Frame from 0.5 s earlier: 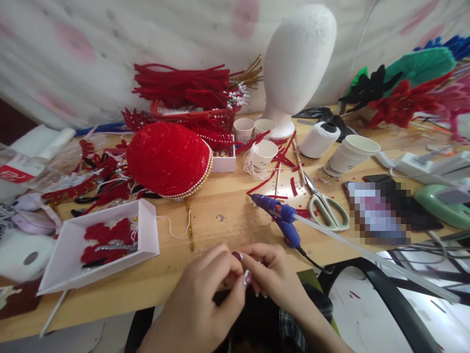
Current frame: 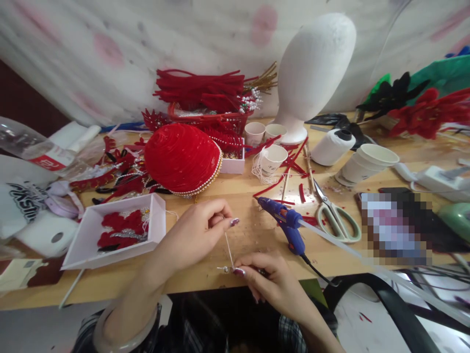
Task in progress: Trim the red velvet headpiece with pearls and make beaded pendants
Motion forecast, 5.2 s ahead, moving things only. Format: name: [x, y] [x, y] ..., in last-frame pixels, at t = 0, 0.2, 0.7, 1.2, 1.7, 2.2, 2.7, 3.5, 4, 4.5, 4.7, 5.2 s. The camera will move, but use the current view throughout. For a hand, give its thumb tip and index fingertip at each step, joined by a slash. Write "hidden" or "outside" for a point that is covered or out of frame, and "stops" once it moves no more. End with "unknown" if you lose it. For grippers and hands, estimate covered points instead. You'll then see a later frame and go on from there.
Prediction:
white cord with beads: [232, 265] [238, 258] [242, 249] [236, 255] [235, 254] [243, 257] [245, 255] [241, 257] [248, 263] [248, 260] [246, 255] [237, 254]
left hand: [235, 217]/[230, 227] [231, 205]/[237, 201] [238, 253]/[243, 264] [226, 250]/[234, 260] [227, 254]/[237, 259] [236, 251]/[239, 266] [231, 251]/[236, 242] [233, 259]/[240, 259] [215, 248]/[221, 266] [243, 263]/[248, 271] [233, 254]/[238, 262] [223, 243]/[227, 240]
right hand: [234, 264]/[230, 281] [237, 263]/[238, 280] [246, 249]/[243, 263] [238, 259]/[240, 275] [251, 265]/[242, 271] [250, 254]/[246, 267] [251, 247]/[245, 256] [245, 258]/[240, 258] [252, 267]/[250, 273] [251, 263]/[245, 266] [249, 261]/[240, 259] [243, 261]/[238, 260]

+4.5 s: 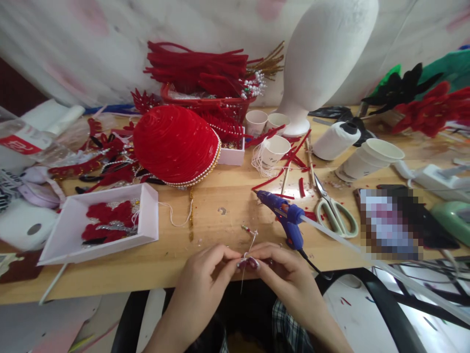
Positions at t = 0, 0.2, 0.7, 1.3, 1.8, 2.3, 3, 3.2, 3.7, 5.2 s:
white cord with beads: [245, 256] [243, 251] [235, 251] [242, 247] [243, 250] [244, 250] [250, 262] [249, 254] [240, 255] [232, 252]
left hand: [240, 259]/[246, 268] [230, 249]/[235, 257] [220, 239]/[224, 235] [232, 247]/[240, 251] [226, 241]/[231, 247] [233, 255]/[238, 266] [230, 252]/[237, 268] [234, 250]/[240, 268] [227, 247]/[234, 262] [225, 230]/[229, 241]
right hand: [249, 259]/[242, 263] [247, 257]/[238, 256] [241, 258]/[236, 257] [241, 246]/[242, 260] [246, 247]/[246, 263] [242, 250]/[244, 266] [254, 251]/[254, 266] [254, 241]/[253, 257] [243, 255]/[246, 257] [239, 242]/[233, 240]

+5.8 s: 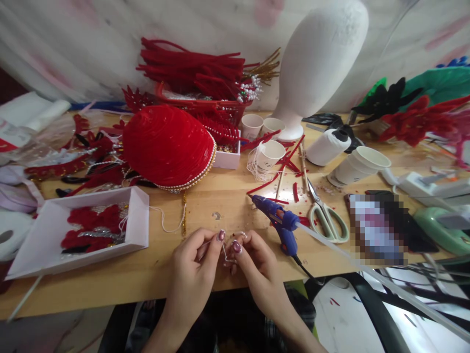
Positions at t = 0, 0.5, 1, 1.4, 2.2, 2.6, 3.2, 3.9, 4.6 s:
white cord with beads: [231, 255] [234, 252] [230, 251] [244, 251] [242, 253] [238, 252] [244, 255] [242, 256] [245, 261]
left hand: [220, 234]/[220, 252] [226, 233]/[226, 250] [220, 235]/[221, 252] [236, 263]/[246, 270] [222, 238]/[224, 260] [218, 239]/[219, 262] [244, 277]/[255, 285] [218, 238]/[215, 257] [226, 276]/[244, 287]
right hand: [235, 242]/[233, 255] [239, 247]/[243, 249] [232, 250]/[238, 255] [243, 237]/[250, 245] [246, 250]/[240, 253] [239, 247]/[246, 255] [241, 239]/[246, 246] [245, 260]/[243, 258] [248, 255]/[250, 255]

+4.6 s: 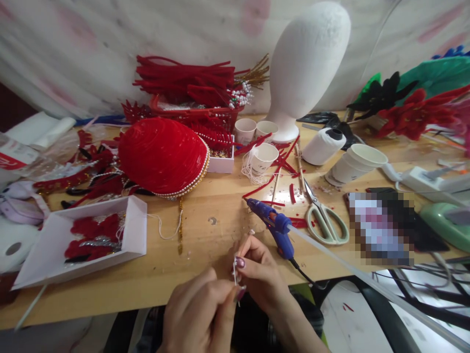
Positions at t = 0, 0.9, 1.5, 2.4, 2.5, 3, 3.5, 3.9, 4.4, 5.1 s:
white cord with beads: [235, 267] [223, 259] [229, 254] [221, 250] [222, 256] [211, 252] [222, 251] [227, 255] [221, 258] [218, 255]
left hand: [217, 282]/[233, 294] [200, 250]/[197, 274] [203, 244]/[201, 268] [212, 270]/[216, 295] [219, 279]/[233, 295] [197, 244]/[199, 262] [197, 245]/[198, 258] [199, 249]/[197, 267] [196, 241]/[195, 261] [205, 240]/[205, 260]
right hand: [237, 261]/[241, 261] [225, 255]/[229, 260] [235, 250]/[234, 252] [214, 254]/[217, 246] [214, 254]/[220, 245] [204, 261]/[207, 271] [224, 254]/[227, 253] [233, 248]/[234, 252] [229, 253]/[229, 260] [225, 248]/[223, 253]

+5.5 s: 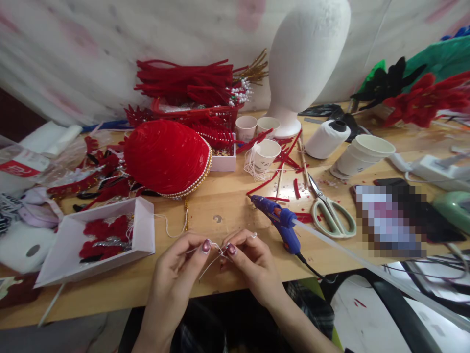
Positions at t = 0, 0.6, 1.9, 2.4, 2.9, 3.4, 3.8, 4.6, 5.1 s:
white cord with beads: [220, 252] [221, 253] [213, 259] [218, 253] [222, 255] [222, 251] [219, 257] [227, 251] [232, 245]
left hand: [210, 243]/[211, 250] [218, 243]/[221, 252] [204, 234]/[208, 244] [213, 241]/[218, 249] [213, 243]/[216, 257] [214, 246]/[217, 255] [209, 254]/[213, 261] [208, 245]/[210, 252] [214, 243]/[217, 257]
right hand: [228, 247]/[226, 253] [222, 255]/[219, 264] [219, 255]/[215, 278] [222, 254]/[223, 261] [233, 244]/[232, 257] [235, 251]/[226, 252] [224, 258]/[225, 257] [235, 249]/[233, 253] [242, 245]/[229, 237]

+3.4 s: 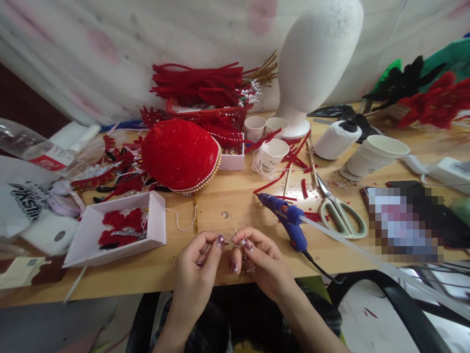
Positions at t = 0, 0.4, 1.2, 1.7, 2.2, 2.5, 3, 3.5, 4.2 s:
white cord with beads: [231, 243] [228, 248] [235, 244] [240, 238] [242, 237] [243, 236] [244, 236] [241, 244] [235, 251]
left hand: [223, 238]/[225, 247] [219, 244]/[222, 252] [218, 236]/[218, 245] [223, 236]/[225, 249] [234, 230]/[237, 249] [237, 232]/[239, 244] [246, 238]/[246, 243] [243, 249]/[238, 258] [235, 247]/[237, 258]
right hand: [243, 242]/[234, 243] [233, 249]/[233, 249] [244, 241]/[241, 245] [250, 237]/[238, 229] [247, 230]/[241, 235] [249, 229]/[245, 238] [253, 229]/[252, 236] [253, 226]/[254, 232] [241, 236]/[240, 244]

